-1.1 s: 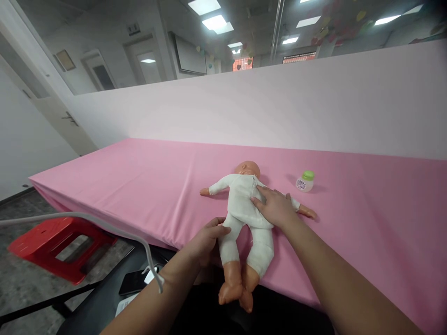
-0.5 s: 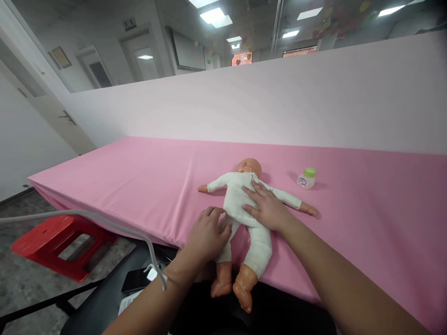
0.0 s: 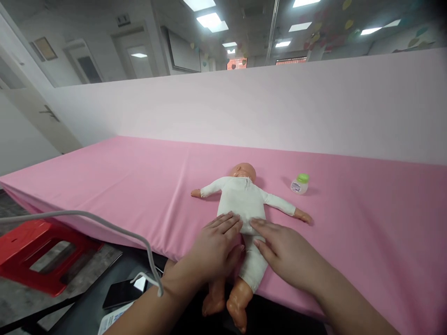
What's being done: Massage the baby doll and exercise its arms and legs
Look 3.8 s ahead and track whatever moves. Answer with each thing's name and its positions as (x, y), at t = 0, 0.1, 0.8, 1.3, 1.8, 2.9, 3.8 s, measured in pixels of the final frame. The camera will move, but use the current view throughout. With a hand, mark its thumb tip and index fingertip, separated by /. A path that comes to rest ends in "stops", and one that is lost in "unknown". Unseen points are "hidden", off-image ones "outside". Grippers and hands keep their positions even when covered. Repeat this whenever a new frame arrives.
left hand: (240, 247)/(247, 223) (241, 246)/(247, 226) (239, 239)/(244, 220) (243, 227)/(242, 209) (242, 215)/(243, 201) (242, 202)/(241, 189) (245, 195)/(250, 184)
right hand: (255, 239)/(244, 222) (251, 247)/(242, 227) (244, 239)/(241, 218) (244, 232)/(245, 208) (243, 214)/(245, 199) (244, 199)/(247, 190) (243, 189)/(241, 181)

